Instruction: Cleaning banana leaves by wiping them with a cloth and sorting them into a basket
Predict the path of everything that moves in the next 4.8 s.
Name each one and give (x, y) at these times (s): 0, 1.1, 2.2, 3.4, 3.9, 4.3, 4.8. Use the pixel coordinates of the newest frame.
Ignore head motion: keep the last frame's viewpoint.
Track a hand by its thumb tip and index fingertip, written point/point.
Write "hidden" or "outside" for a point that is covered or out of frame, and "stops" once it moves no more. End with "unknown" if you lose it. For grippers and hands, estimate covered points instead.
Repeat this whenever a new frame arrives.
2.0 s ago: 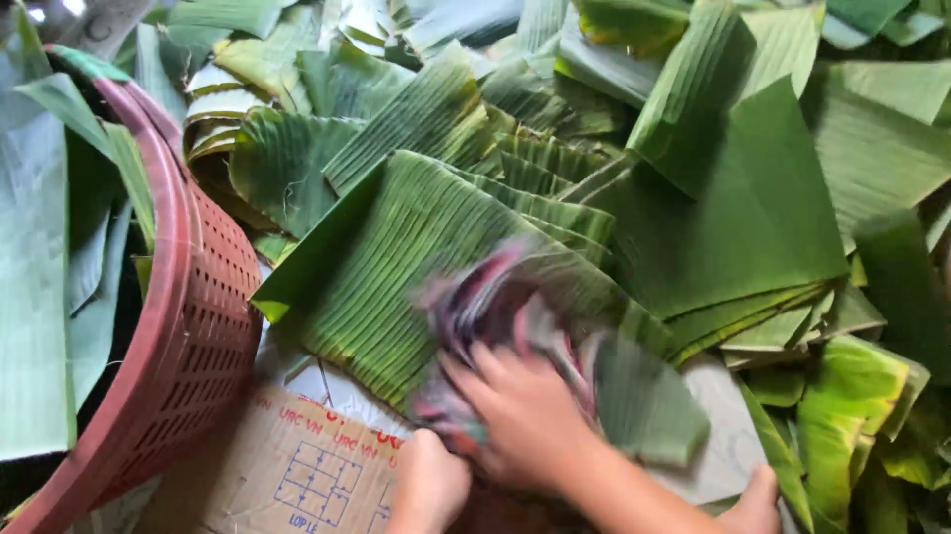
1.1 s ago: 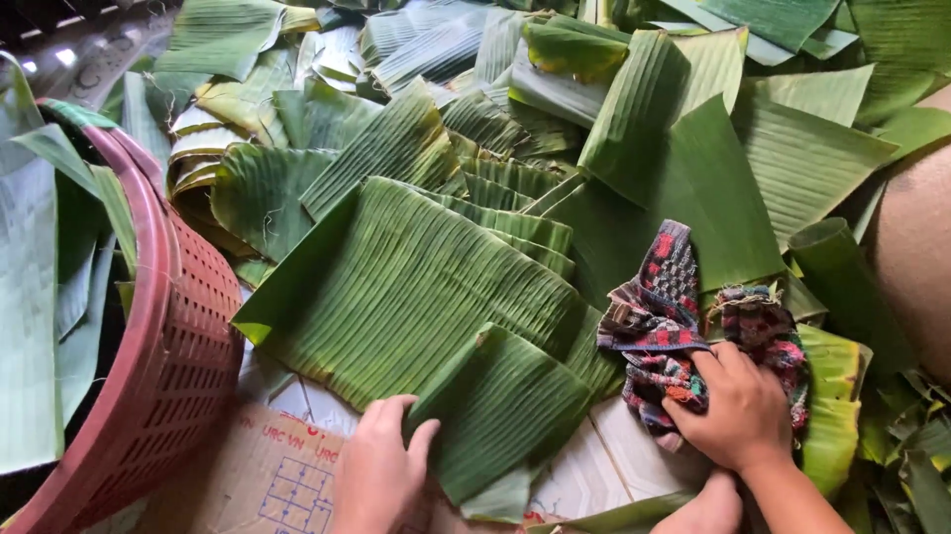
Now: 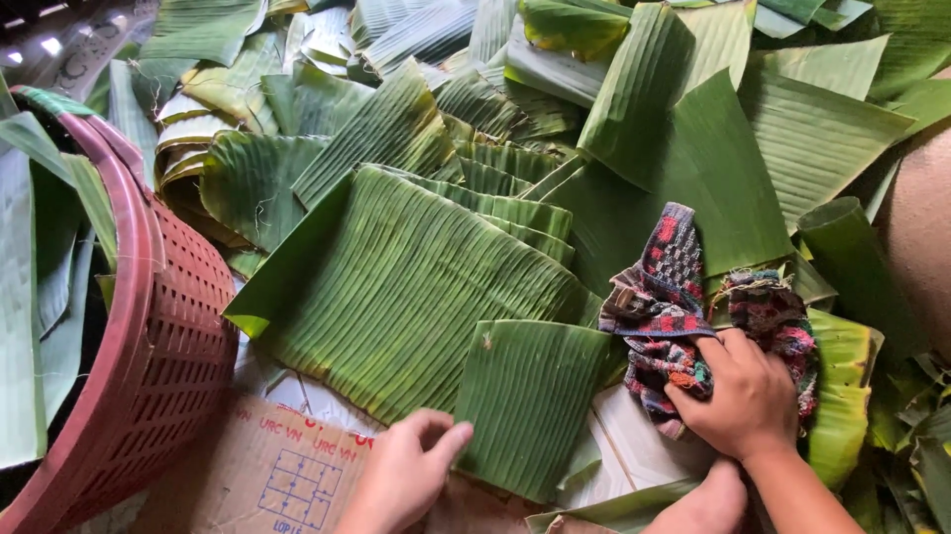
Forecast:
multicolored checked cloth: (681, 319) (717, 295) (562, 371) (706, 311) (720, 305) (705, 300) (668, 233)
small banana leaf piece: (528, 405) (536, 402) (473, 412) hidden hidden hidden hidden
wide ribbed banana leaf: (409, 282) (409, 282) (409, 282) (469, 300) (407, 326) (488, 387) (465, 383)
left hand: (468, 431)/(461, 440) (466, 433)/(451, 444) (481, 466)/(473, 471) (460, 451)/(492, 397) (199, 413)/(190, 429) (365, 432)/(352, 445) (406, 486)/(414, 467)
right hand: (672, 387)/(700, 352) (643, 364)/(659, 322) (541, 445)/(516, 380) (682, 359)/(703, 347) (690, 358)/(711, 353) (683, 358)/(707, 344) (603, 344)/(637, 294)

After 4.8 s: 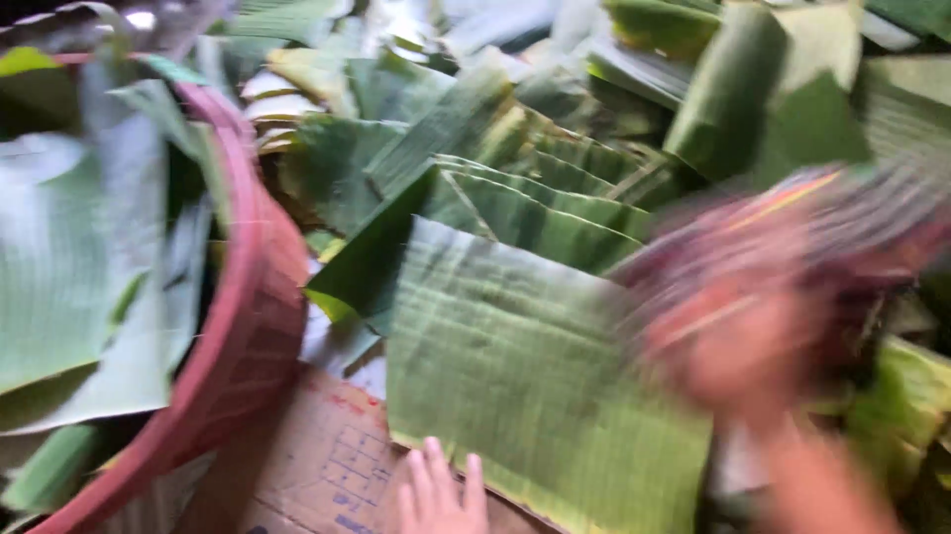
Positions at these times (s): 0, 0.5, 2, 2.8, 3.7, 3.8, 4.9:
multicolored checked cloth: (773, 245) (460, 342) (785, 328) (631, 353) (789, 315) (786, 317) (832, 321)
wide ribbed banana leaf: (535, 378) (579, 347) (538, 382) (546, 334) (561, 289) (559, 294) (562, 372)
left hand: (459, 473)/(469, 455) (474, 456)/(476, 439) (538, 476)/(524, 414) (471, 432)/(460, 429) (441, 414)/(474, 374) (477, 448)/(500, 400) (517, 513)/(480, 405)
right hand: (686, 353)/(731, 305) (493, 337)/(503, 315) (756, 386)/(777, 334) (591, 383)/(578, 346) (748, 382)/(763, 320) (748, 383)/(764, 320) (762, 381)/(794, 309)

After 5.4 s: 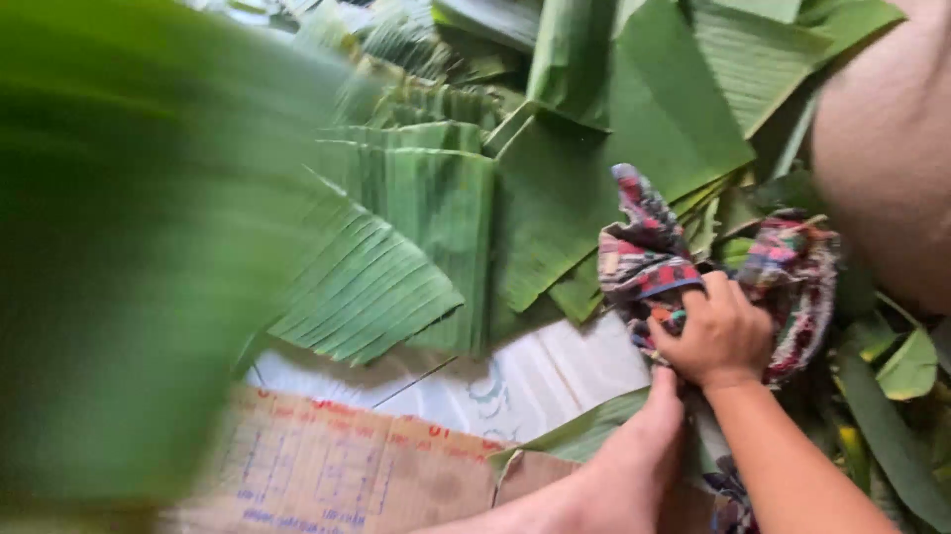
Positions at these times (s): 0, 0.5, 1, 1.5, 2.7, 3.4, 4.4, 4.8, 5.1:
multicolored checked cloth: (684, 274) (682, 268) (685, 274) (769, 274) (687, 273) stops
long banana leaf with pale underside: (357, 282) (357, 282) (380, 240) (642, 302) (436, 300) (461, 304) (462, 313) (448, 313) (460, 322)
torn dark green leaf scrap: hidden hidden hidden hidden hidden (299, 290) (322, 303) (290, 294) (323, 311)
left hand: (491, 468)/(478, 387) (709, 440)/(686, 359) (254, 315)/(276, 309) (307, 324)/(313, 360) (266, 358)/(246, 319) (315, 340)/(265, 310) (318, 360)/(320, 387) (307, 346)/(287, 392) (326, 362)/(313, 393)
right hand: (659, 316)/(694, 314) (651, 313)/(684, 311) (655, 315)/(688, 315) (692, 300)/(698, 303) (659, 316)/(696, 313) stops

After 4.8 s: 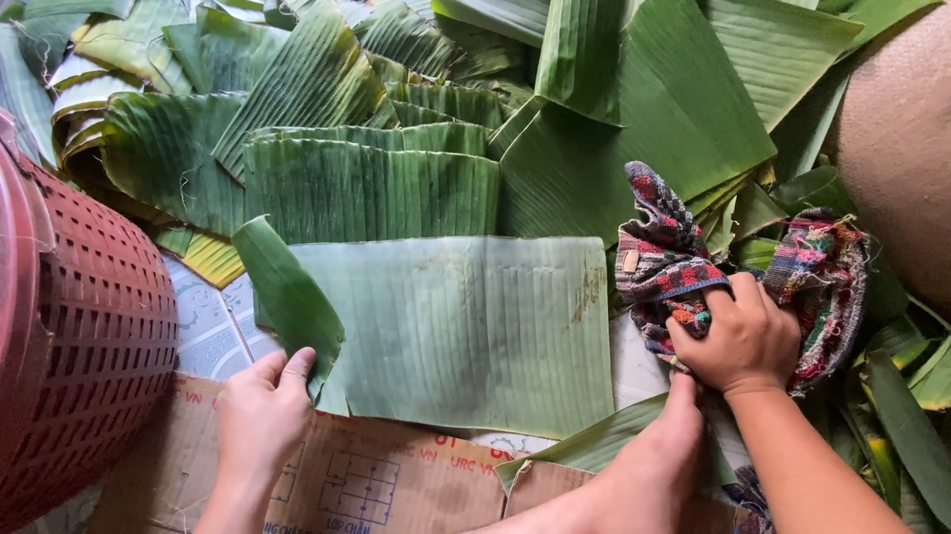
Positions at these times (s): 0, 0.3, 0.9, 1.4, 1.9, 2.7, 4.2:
long banana leaf with pale underside: (453, 332) (468, 338) (471, 333) (450, 325) (470, 335) (467, 332) (480, 331)
torn dark green leaf scrap: (290, 301) (324, 318) (332, 296) (308, 264) (344, 284) (344, 272) (356, 269)
left hand: (307, 355)/(287, 403) (328, 370)/(315, 403) (331, 369)/(337, 387) (282, 349)/(274, 322) (336, 365)/(316, 355) (335, 370)/(336, 363) (346, 361)/(343, 364)

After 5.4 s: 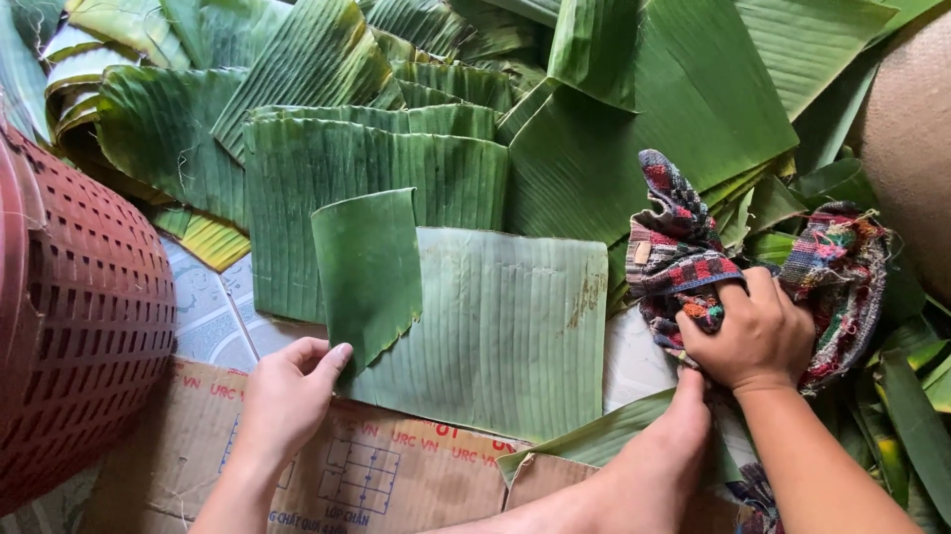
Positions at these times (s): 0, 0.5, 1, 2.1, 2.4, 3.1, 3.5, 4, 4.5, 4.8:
left hand: (344, 347)/(344, 370) (343, 344)/(345, 371) (339, 338)/(342, 355) (332, 332)/(335, 339) (336, 334)/(338, 348) (336, 318)/(339, 327) (330, 315)/(329, 324) (321, 291)/(326, 324) (336, 299)/(323, 294) (332, 291)/(328, 322)

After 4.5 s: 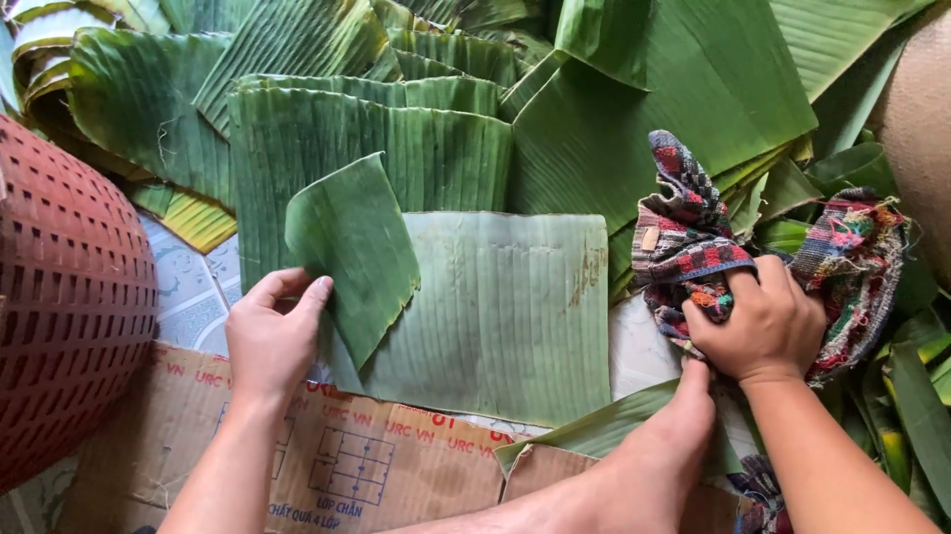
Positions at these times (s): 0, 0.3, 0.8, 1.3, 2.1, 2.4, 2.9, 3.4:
multicolored checked cloth: (722, 255) (723, 255) (722, 255) (721, 255) (720, 254) (719, 256) (722, 257) (620, 214)
long banana leaf with pale underside: (483, 314) (481, 315) (476, 310) (462, 303) (457, 303) (457, 303) (457, 303) (397, 293)
torn dark green leaf scrap: (354, 255) (347, 242) (327, 256) (286, 256) (202, 183) (365, 274) (233, 227) (242, 234)
left hand: (326, 282)/(313, 276) (322, 273)/(318, 306) (293, 284)/(291, 278) (237, 267)/(231, 224) (222, 242)/(241, 261) (312, 275)/(307, 274) (263, 315)/(178, 292) (364, 352)/(335, 382)
right hand: (692, 300)/(740, 304) (694, 301)/(740, 304) (694, 301)/(740, 302) (694, 300)/(740, 300) (693, 300)/(740, 302) (694, 301)/(741, 304) (693, 302)/(739, 305) (548, 292)/(563, 288)

